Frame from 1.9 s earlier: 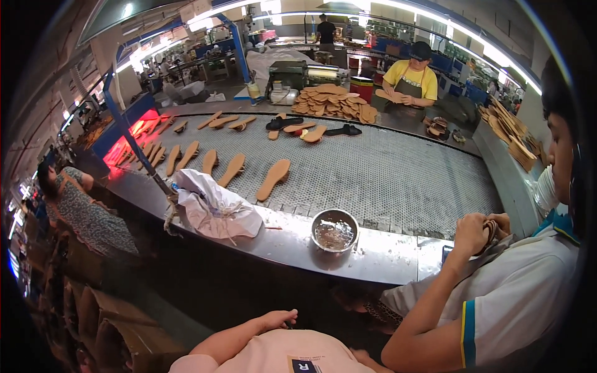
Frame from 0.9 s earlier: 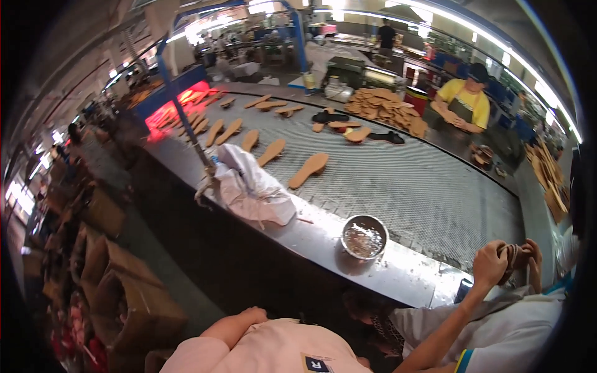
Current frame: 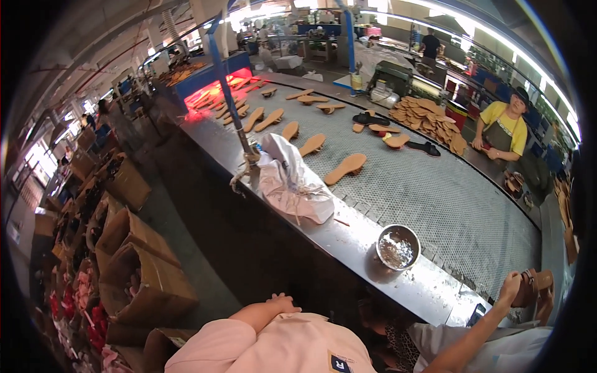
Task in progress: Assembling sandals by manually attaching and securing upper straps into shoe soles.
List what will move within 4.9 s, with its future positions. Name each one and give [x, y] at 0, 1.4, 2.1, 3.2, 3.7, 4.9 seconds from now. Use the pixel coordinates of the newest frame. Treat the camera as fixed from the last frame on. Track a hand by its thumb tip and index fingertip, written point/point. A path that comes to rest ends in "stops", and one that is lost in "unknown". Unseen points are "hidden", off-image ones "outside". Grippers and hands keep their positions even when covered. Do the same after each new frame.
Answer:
left hand: [305, 312]/[295, 301] [287, 261]/[275, 251] [296, 303]/[285, 295] stops
right hand: [485, 284]/[486, 275] [366, 355]/[358, 359] [365, 353]/[359, 360] [361, 357]/[355, 364] [360, 356]/[355, 363] [351, 359]/[346, 365]

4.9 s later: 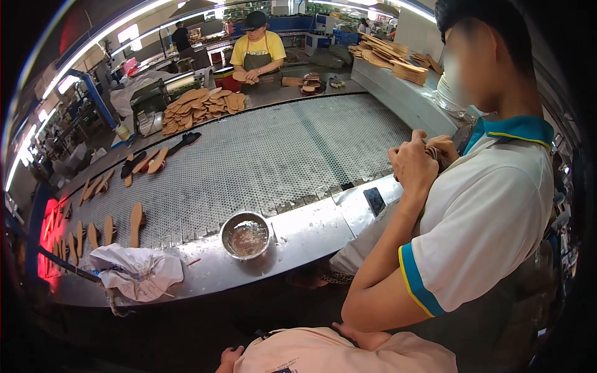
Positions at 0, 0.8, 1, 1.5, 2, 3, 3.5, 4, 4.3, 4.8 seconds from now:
right hand: [331, 324]/[337, 328] [335, 318]/[340, 324] [342, 322]/[349, 328] [310, 313]/[320, 317] [256, 322]/[272, 323] [178, 315]/[196, 317] [161, 314]/[181, 318] [127, 315]/[143, 315] [112, 313]/[125, 315] [95, 307]/[105, 305]

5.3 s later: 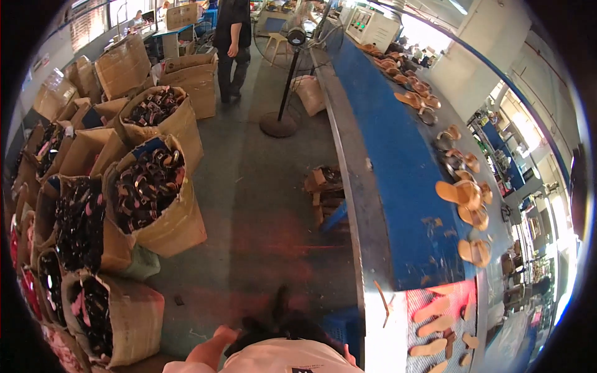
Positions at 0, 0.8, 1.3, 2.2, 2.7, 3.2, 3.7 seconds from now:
left hand: [242, 332]/[232, 327] [244, 200]/[237, 205] [220, 174]/[212, 181] [222, 90]/[217, 95] [224, 73]/[219, 77] [225, 67]/[217, 73] [218, 65]/[212, 69]
right hand: [332, 351]/[337, 348] [328, 225]/[326, 244] [302, 187]/[304, 205] [283, 124]/[285, 134] [264, 110]/[268, 114] [251, 117]/[252, 122] [246, 73]/[246, 79]

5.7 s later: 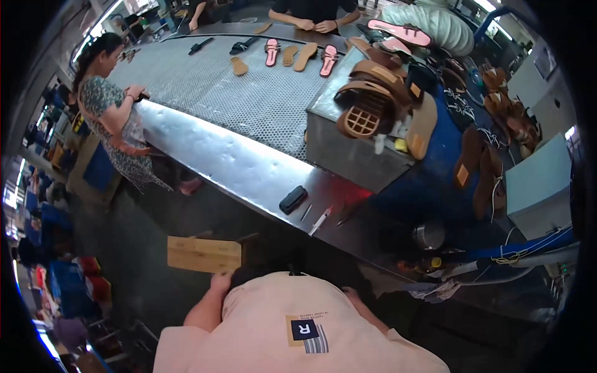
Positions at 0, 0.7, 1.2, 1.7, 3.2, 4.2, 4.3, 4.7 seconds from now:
black slide sandal with tan sole: hidden hidden [309, 122] [309, 122] [244, 151] [252, 156] [254, 156] [259, 160]
small black case: [293, 200] [293, 200] [292, 206] [350, 243] stops
left hand: [229, 275]/[226, 278] [232, 229]/[223, 231] [205, 213]/[202, 217] [201, 170]/[201, 173] [235, 145]/[242, 135] [245, 155]/[252, 146] [247, 156]/[253, 146] [250, 161]/[255, 150]
right hand: [341, 291]/[338, 288] [331, 272]/[332, 269] [290, 206]/[300, 191] [292, 149]/[312, 133] [263, 145]/[265, 129] [268, 155]/[263, 143] [269, 156]/[264, 143] [273, 160]/[267, 149]

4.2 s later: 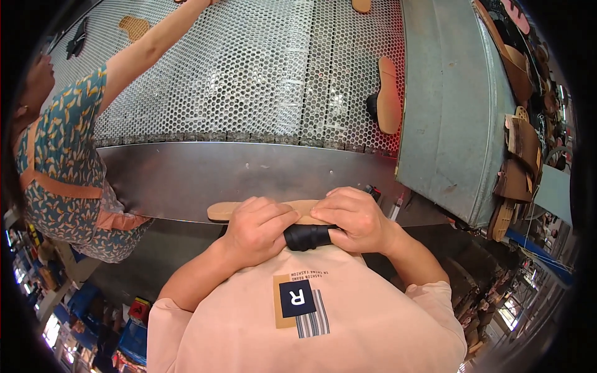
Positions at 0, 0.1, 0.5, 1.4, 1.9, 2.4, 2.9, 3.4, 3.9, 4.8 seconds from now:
black slide sandal with tan sole: [293, 214] [295, 214] [304, 215] [323, 214] [334, 216] [341, 214] [353, 217] [361, 218] [368, 217] [359, 211]
left hand: [287, 228]/[295, 216] [292, 227]/[296, 214] [300, 231]/[301, 217] [322, 231]/[331, 220] [330, 231]/[340, 221] [341, 232]/[351, 221] [357, 236]/[362, 224] [365, 236]/[372, 222] [370, 231]/[376, 220] [363, 225]/[372, 196]
right hand: [330, 225]/[317, 215] [332, 224]/[317, 213] [338, 225]/[325, 217] [354, 229]/[343, 220] [358, 229]/[352, 222] [370, 232]/[364, 220] [377, 231]/[373, 225] [386, 233]/[381, 223] [390, 227]/[387, 221] [371, 216]/[377, 202]

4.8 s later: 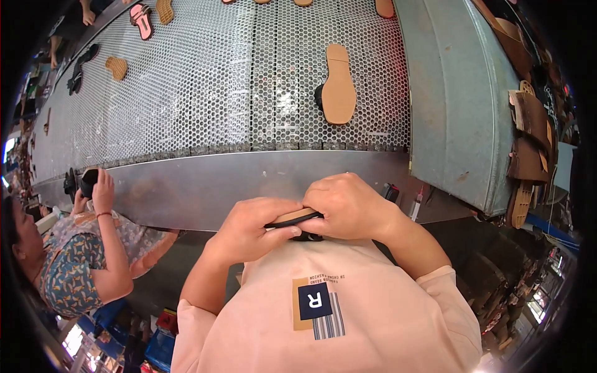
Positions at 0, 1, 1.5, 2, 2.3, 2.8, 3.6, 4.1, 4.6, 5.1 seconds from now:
black slide sandal with tan sole: [295, 217] [324, 218] [332, 218] [340, 217] [344, 216] [352, 215] [368, 211] [374, 212] [376, 195] [381, 196]
left hand: [294, 233]/[299, 201] [312, 247]/[317, 226] [323, 248]/[333, 230] [339, 249]/[340, 228] [342, 244]/[343, 227] [352, 242]/[357, 226] [360, 239]/[360, 222] [366, 236]/[368, 218] [354, 199]/[346, 170] [342, 180]/[340, 168]
right hand: [307, 223]/[314, 207] [336, 243]/[330, 220] [344, 243]/[338, 229] [357, 245]/[348, 220] [363, 241]/[354, 219] [367, 238]/[362, 225] [385, 227]/[380, 208] [389, 223]/[385, 211] [391, 196]/[386, 188] [393, 184]/[381, 182]

